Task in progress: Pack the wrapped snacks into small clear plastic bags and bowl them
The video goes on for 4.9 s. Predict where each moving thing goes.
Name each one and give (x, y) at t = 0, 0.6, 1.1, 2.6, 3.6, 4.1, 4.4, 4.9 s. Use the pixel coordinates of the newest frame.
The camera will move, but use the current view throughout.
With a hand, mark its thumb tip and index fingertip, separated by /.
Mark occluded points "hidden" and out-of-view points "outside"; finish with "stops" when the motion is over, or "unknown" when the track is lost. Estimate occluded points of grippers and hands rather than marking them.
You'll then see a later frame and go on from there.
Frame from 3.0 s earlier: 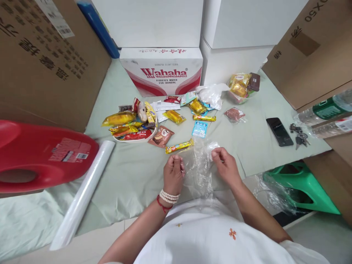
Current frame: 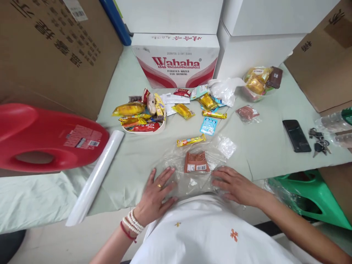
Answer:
clear plastic wrap sheet: (195, 170) (198, 158) (195, 159) (204, 160) (197, 150) (205, 157) (201, 158) (192, 156)
brown snack packet: (196, 162) (196, 162) (196, 162) (200, 158) (197, 153) (202, 160) (197, 161) (189, 160)
small bowl of wrapped snacks: (260, 84) (260, 84) (260, 84) (260, 84) (260, 84) (260, 84) (260, 80) (272, 89)
left hand: (170, 196)/(176, 187) (170, 158)/(167, 157) (175, 158)/(167, 136) (203, 168)/(207, 164) (201, 161)/(204, 159) (204, 162)/(203, 155) (201, 158)/(200, 158) (191, 159)/(188, 157)
right hand: (222, 194)/(212, 185) (218, 145)/(216, 140) (190, 137)/(191, 139) (217, 160)/(216, 161) (200, 155)/(195, 152) (208, 160)/(205, 164) (254, 98)/(254, 95) (279, 105)/(274, 106)

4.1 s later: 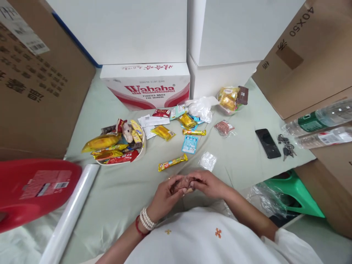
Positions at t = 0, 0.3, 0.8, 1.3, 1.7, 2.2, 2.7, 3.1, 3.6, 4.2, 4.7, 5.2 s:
clear plastic wrap sheet: (184, 185) (180, 187) (172, 186) (175, 176) (217, 155) (266, 98) (263, 93) (263, 93) (263, 97) (266, 93) hidden hidden
brown snack packet: (184, 185) (179, 187) (171, 187) (173, 178) (215, 157) (266, 98) (263, 93) (263, 93) (263, 97) (265, 93) (265, 93) (269, 91)
small bowl of wrapped snacks: (230, 100) (231, 99) (243, 103) (253, 94) stops
reddish snack in clear wrap: (224, 128) (224, 128) (224, 128) (224, 128) (224, 128) (224, 128) (224, 128) (224, 128) (224, 128) (224, 128) (273, 75) (262, 82)
left hand: (186, 188)/(186, 178) (182, 185)/(182, 182) (172, 188)/(171, 183) (170, 176)/(166, 176) (217, 157)/(213, 155) (180, 162)/(177, 163) (170, 176)/(165, 178) (174, 179)/(168, 179) (172, 182)/(168, 182) (171, 183)/(169, 185) (169, 184)/(168, 186) (168, 184)/(168, 185)
right hand: (189, 186)/(187, 190) (228, 116)/(227, 112) (250, 118)/(247, 118) (256, 106)/(254, 103) (218, 161)/(213, 152) (268, 95)/(269, 94) (263, 83)/(263, 85) (268, 91)/(267, 94) (262, 100)/(264, 92) (239, 112)/(239, 116) (277, 75)/(283, 71) (260, 87)/(263, 84)

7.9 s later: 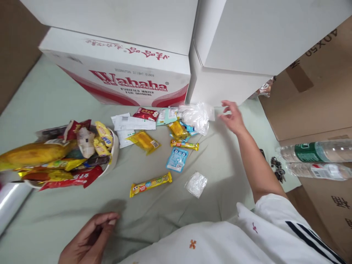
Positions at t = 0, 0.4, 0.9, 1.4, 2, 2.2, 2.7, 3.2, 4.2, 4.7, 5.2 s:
clear plastic wrap sheet: (218, 112) (220, 137) (172, 190) (173, 202) (160, 199) (167, 192) (201, 196) (174, 194) (183, 195) stops
crumpled ball of plastic wrap: (201, 126) (205, 133) (192, 157) stops
left hand: (116, 220)/(115, 217) (116, 226)/(119, 218) (169, 194)/(168, 195) (150, 204)/(149, 203) (132, 203)/(136, 200) (123, 216)/(119, 202) (153, 220)/(152, 225) (169, 209)/(166, 203) (160, 216)/(159, 208) (177, 220)/(173, 209) (174, 218)/(169, 212)
right hand: (221, 111)/(221, 105) (214, 141)/(219, 144) (170, 202)/(167, 197) (176, 210)/(175, 204) (182, 205)/(184, 198) (185, 204)/(188, 196) (213, 187)/(214, 179) (165, 206)/(175, 187) (178, 215)/(179, 213) (181, 224)/(179, 225) (175, 226)/(173, 226)

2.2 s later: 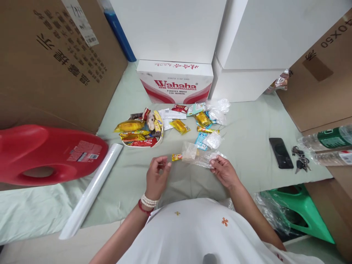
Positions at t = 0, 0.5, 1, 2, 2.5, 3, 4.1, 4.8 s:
clear plastic wrap sheet: (197, 155) (222, 156) (203, 151) (209, 153) (211, 152) (210, 151) (191, 167) (195, 165)
left hand: (172, 163)/(168, 158) (188, 174)/(187, 179) (201, 159)/(197, 161) (195, 162)/(193, 163) (206, 165)/(202, 165) (205, 163)/(200, 164) (172, 164)/(172, 157) (178, 161)/(177, 165)
right hand: (211, 161)/(211, 162) (231, 146)/(232, 146) (200, 151)/(204, 149) (207, 163)/(207, 166) (209, 166)/(208, 169) (206, 164)/(204, 167) (203, 183)/(198, 184) (212, 164)/(212, 155)

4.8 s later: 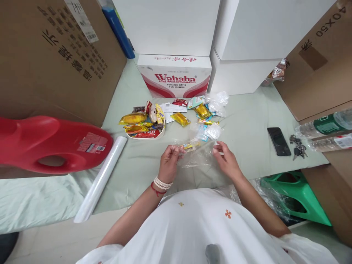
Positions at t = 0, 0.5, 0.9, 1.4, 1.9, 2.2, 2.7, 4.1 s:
clear plastic wrap sheet: (197, 153) (178, 159) (191, 161) (198, 168) (195, 173) (192, 172) (195, 167) (195, 165)
white square bowl: (145, 128) (145, 128) (145, 128) (145, 128) (144, 131) (148, 132) (176, 116) (245, 106)
heap of assorted snack packets: (142, 120) (142, 120) (142, 120) (142, 120) (141, 122) (146, 123) (195, 103) (180, 113)
left hand: (181, 148)/(180, 152) (154, 162)/(147, 153) (166, 150)/(166, 153) (174, 169)/(182, 164) (178, 177)/(178, 162) (178, 178)/(178, 163) (177, 177)/(177, 162) (171, 187)/(171, 164)
right hand: (212, 151)/(212, 144) (192, 151)/(191, 154) (216, 157)/(216, 161) (219, 168)/(218, 169) (162, 137)/(159, 136) (160, 139)/(163, 141) (192, 117)/(197, 119) (210, 101)/(213, 106)

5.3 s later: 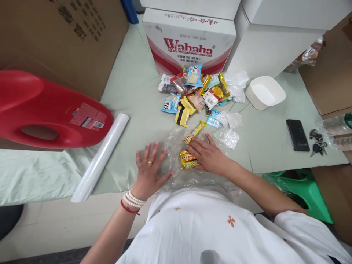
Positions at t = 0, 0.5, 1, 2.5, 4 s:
clear plastic wrap sheet: (194, 160) (196, 158) (196, 150) (197, 155) (228, 122)
bunch of yellow snack bars: (189, 159) (197, 159) (197, 159) (197, 154) (230, 120)
left hand: (169, 169)/(168, 149) (167, 179)/(171, 178) (170, 152)/(167, 156) (191, 168)/(197, 155) (200, 145)/(197, 140)
right hand: (194, 166)/(186, 149) (219, 181)/(214, 181) (215, 148)/(219, 152) (215, 156)/(216, 151) (236, 123)/(235, 115)

